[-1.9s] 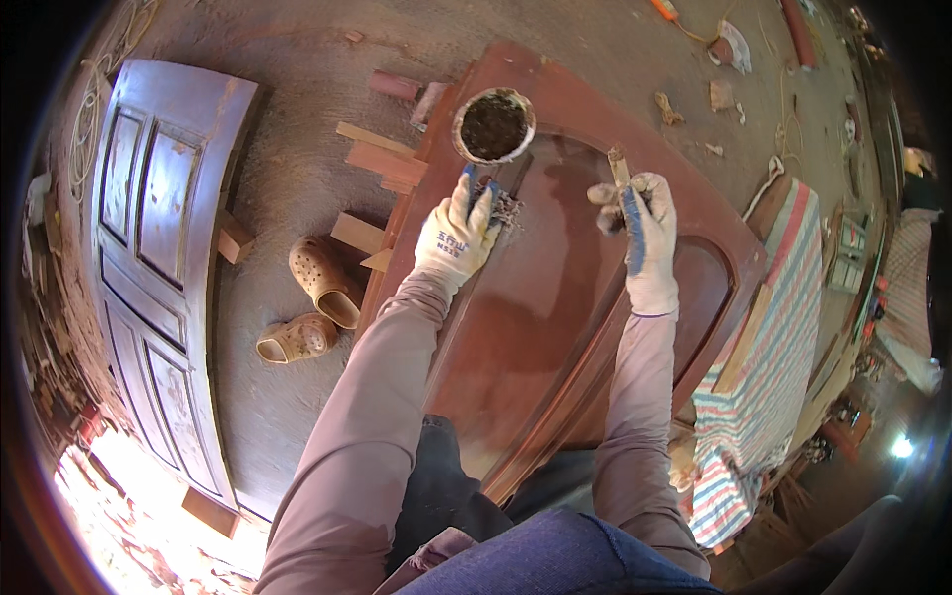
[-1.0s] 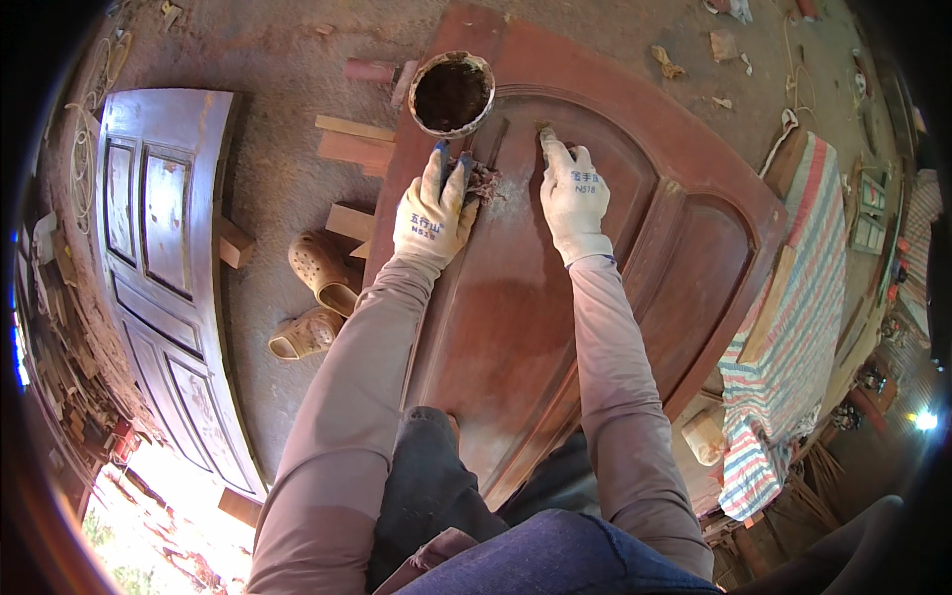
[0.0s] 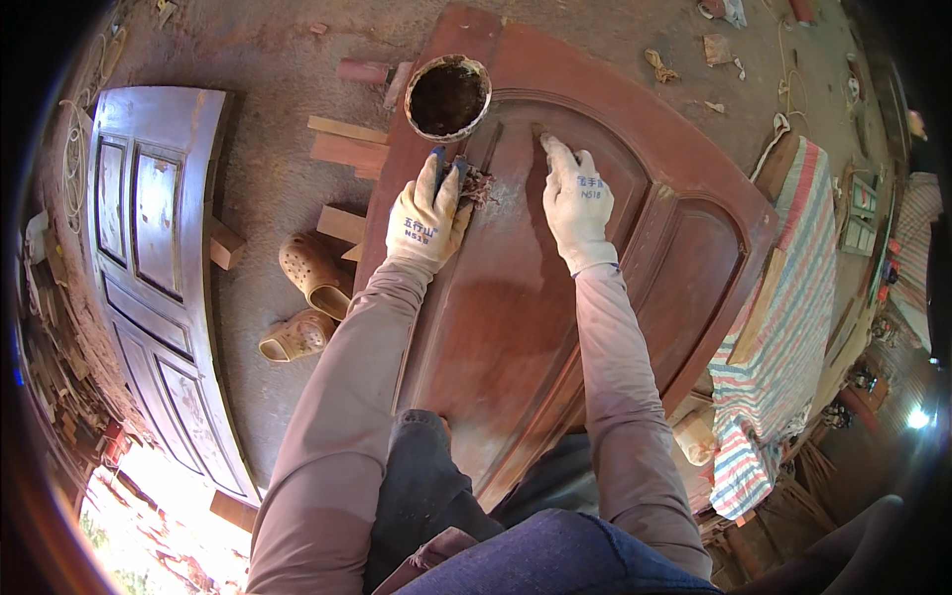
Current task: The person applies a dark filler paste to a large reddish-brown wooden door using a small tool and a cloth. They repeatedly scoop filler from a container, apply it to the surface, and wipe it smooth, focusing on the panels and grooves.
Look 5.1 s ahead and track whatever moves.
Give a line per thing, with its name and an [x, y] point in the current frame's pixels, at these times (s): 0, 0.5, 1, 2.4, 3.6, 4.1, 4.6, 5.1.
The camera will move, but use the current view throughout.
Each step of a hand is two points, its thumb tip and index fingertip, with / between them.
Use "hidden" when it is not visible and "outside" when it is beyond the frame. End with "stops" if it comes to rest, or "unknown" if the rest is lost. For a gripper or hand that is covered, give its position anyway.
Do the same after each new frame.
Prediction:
small flat putty spatula: [544, 141] [551, 152] [557, 124] [547, 103] [458, 110] [472, 100] stops
wad of shredded cotton rag: [474, 186] [478, 184] [483, 186] hidden [481, 180] [474, 308] [441, 300] [412, 329]
right hand: [552, 173]/[546, 142] [563, 180]/[550, 152] [577, 129]/[547, 118] [556, 115]/[557, 105] [476, 97]/[504, 34] [475, 370]/[493, 334] [441, 346]/[465, 298] [653, 252]/[676, 227]

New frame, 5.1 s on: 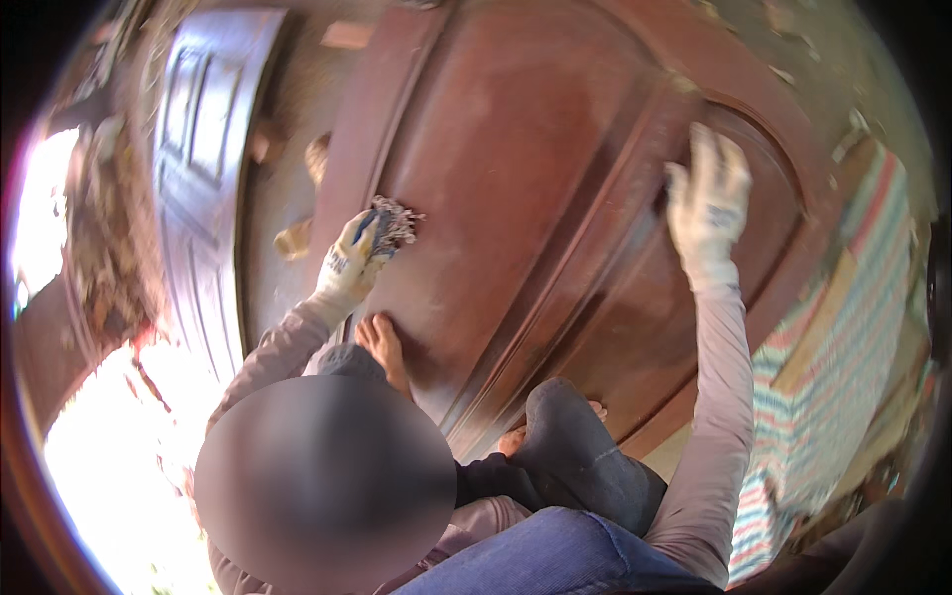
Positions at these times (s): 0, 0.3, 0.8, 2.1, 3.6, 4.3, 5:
wad of shredded cotton rag: [391, 225] [436, 99] [378, 224] [446, 34] [399, 169] [361, 333] [367, 343]
left hand: [380, 260]/[376, 220] [432, 113]/[426, 97] [384, 242]/[375, 223] [445, 67]/[444, 47] [462, 213]/[419, 184] [369, 401]/[339, 405] [384, 438]/[368, 444]
right hand: [673, 166]/[697, 128] [676, 236]/[693, 202] [680, 242]/[697, 208] [680, 242]/[697, 210] [710, 212]/[718, 185] [380, 334]/[357, 334] [363, 330]/[355, 328]

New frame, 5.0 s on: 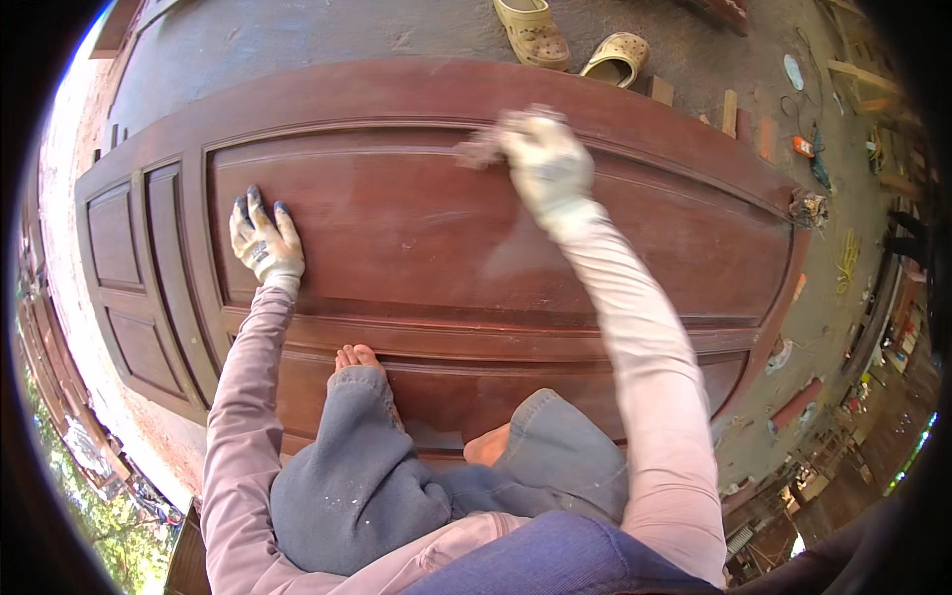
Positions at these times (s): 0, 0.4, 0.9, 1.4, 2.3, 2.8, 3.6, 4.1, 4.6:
wad of shredded cotton rag: [498, 141] [655, 164] [351, 130] [270, 136] [315, 135] [398, 129] [240, 140] [298, 140] [422, 130]
left hand: [280, 207]/[253, 188] [283, 199]/[253, 181] [281, 208]/[255, 186] [220, 217]/[194, 217] [222, 226]/[196, 226] [222, 222]/[195, 223] [223, 214]/[195, 214] [225, 217]/[197, 219] [229, 223]/[195, 213]
right hand: [526, 137]/[520, 123] [664, 172]/[657, 165] [372, 138]/[361, 136] [283, 142]/[284, 137] [332, 144]/[304, 140] [418, 140]/[388, 137] [253, 146]/[243, 148] [313, 126]/[302, 112] [442, 129]/[429, 116]

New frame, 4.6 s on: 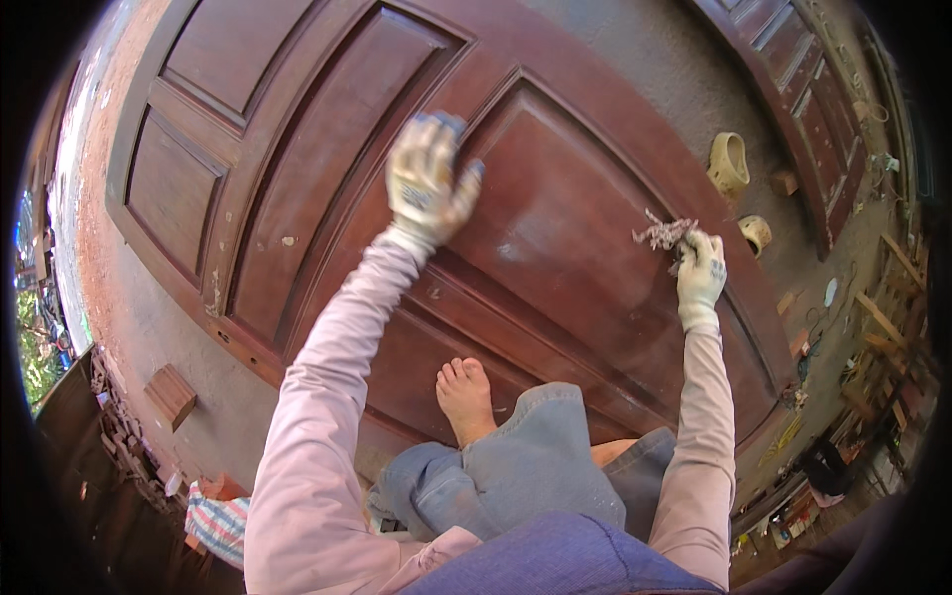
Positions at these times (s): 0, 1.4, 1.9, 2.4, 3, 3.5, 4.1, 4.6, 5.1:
small round container of dark filler: [794, 397] [794, 397] [794, 397] [794, 397] [794, 397] [787, 394] [736, 352] [590, 305] [607, 293]
small flat putty spatula: hidden hidden hidden hidden hidden hidden [729, 351] [675, 324] [598, 289]
wad of shredded cotton rag: [668, 235] [406, 188] [410, 195] [417, 178] [358, 158] [429, 201] [418, 226] stops
left hand: [475, 164]/[453, 119] [413, 205]/[411, 184] [420, 211]/[420, 191] [429, 191]/[422, 174] [369, 169]/[367, 150] [446, 262]/[461, 184] [572, 375]/[598, 300] [576, 322]/[592, 256] [597, 311]/[625, 237]
right hand: [681, 247]/[683, 233] [652, 407]/[650, 395] [653, 401]/[650, 389] [645, 396]/[643, 384] [734, 397]/[742, 396] [782, 392]/[787, 395] [716, 363]/[720, 367] [589, 329]/[594, 305] [614, 305]/[619, 291]

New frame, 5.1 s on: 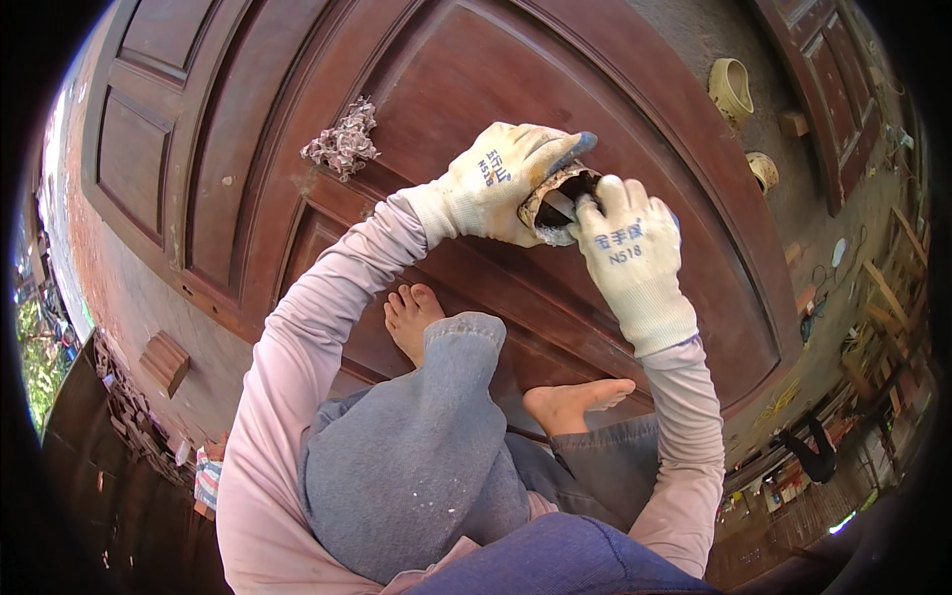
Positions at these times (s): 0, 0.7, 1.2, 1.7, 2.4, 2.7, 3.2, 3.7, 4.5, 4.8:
small round container of dark filler: [562, 204] [555, 188] [559, 195] [530, 180] [442, 157] stops
small flat putty spatula: [562, 205] [578, 204] [591, 204] [595, 181] [507, 19] [510, 19] [498, 4] [499, 2] [564, 54] [512, 11]
left hand: [561, 231]/[588, 138] [561, 217]/[572, 117] [568, 218]/[574, 120] [538, 202]/[542, 102] [481, 194]/[446, 108] stops
right hand: [583, 226]/[588, 208] [567, 181]/[574, 179] [614, 214]/[608, 216] [613, 200]/[592, 171] [539, 47]/[506, 16] [553, 48]/[520, 17] [536, 31]/[503, 4] [536, 28]/[502, 0] [615, 76]/[571, 49] [558, 33]/[516, 8]

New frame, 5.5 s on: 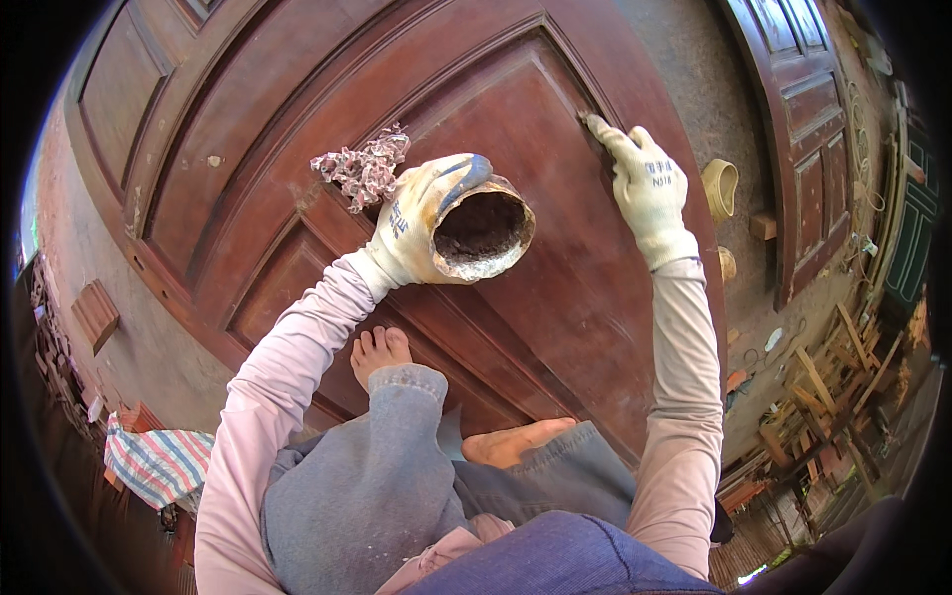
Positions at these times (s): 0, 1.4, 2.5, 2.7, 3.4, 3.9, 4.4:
small round container of dark filler: [482, 229] [482, 232] [489, 225] [484, 222] [256, 44] stops
small flat putty spatula: [589, 122] [553, 70] [512, 235] [505, 218] [220, 26] stops
wad of shredded cotton rag: [363, 167] [363, 167] [363, 167] [363, 167] [363, 167] [461, 83] [401, 144]
left hand: [482, 259]/[484, 168] [483, 259]/[486, 166] [499, 256]/[493, 167] [499, 253]/[491, 169] [291, 83]/[230, 88] [452, 112]/[467, 86] [381, 159]/[396, 125]
right hand: [626, 159]/[595, 125] [588, 98]/[559, 70] [529, 235]/[538, 239] [508, 226]/[526, 168] [628, 230]/[667, 184] [642, 252]/[662, 224] [634, 247]/[655, 220]

